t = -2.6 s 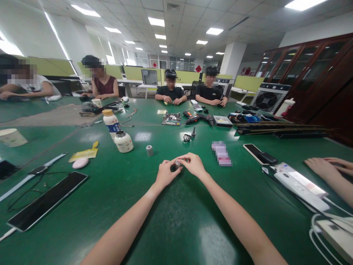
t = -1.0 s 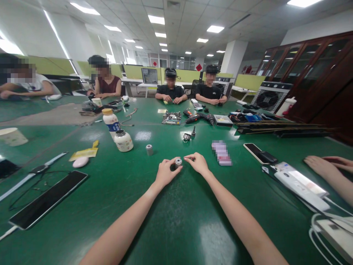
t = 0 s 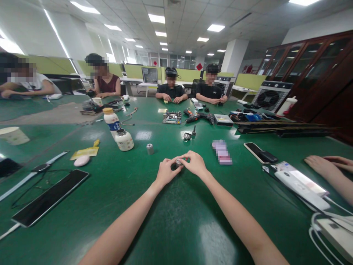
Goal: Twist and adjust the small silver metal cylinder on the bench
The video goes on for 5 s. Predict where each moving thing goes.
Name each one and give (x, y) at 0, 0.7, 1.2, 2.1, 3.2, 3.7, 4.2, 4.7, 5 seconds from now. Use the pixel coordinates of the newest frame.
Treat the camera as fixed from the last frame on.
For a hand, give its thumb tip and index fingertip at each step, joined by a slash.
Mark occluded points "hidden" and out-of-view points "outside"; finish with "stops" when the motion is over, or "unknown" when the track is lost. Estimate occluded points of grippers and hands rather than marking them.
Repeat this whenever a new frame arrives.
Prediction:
right hand: (179, 159)/(178, 158) (185, 163)/(185, 161) (180, 157)/(179, 155) (181, 156)/(180, 155) (179, 159)/(178, 157) (179, 160)/(179, 160) (179, 160)/(178, 159) (185, 163)/(185, 161) (186, 164)/(185, 162)

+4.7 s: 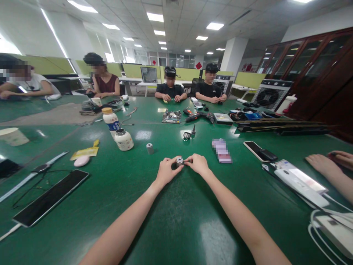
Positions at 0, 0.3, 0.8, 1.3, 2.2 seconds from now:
right hand: (185, 162)/(184, 160) (185, 163)/(185, 161) (179, 158)/(179, 157) (178, 159)/(179, 159) (183, 155)/(183, 156)

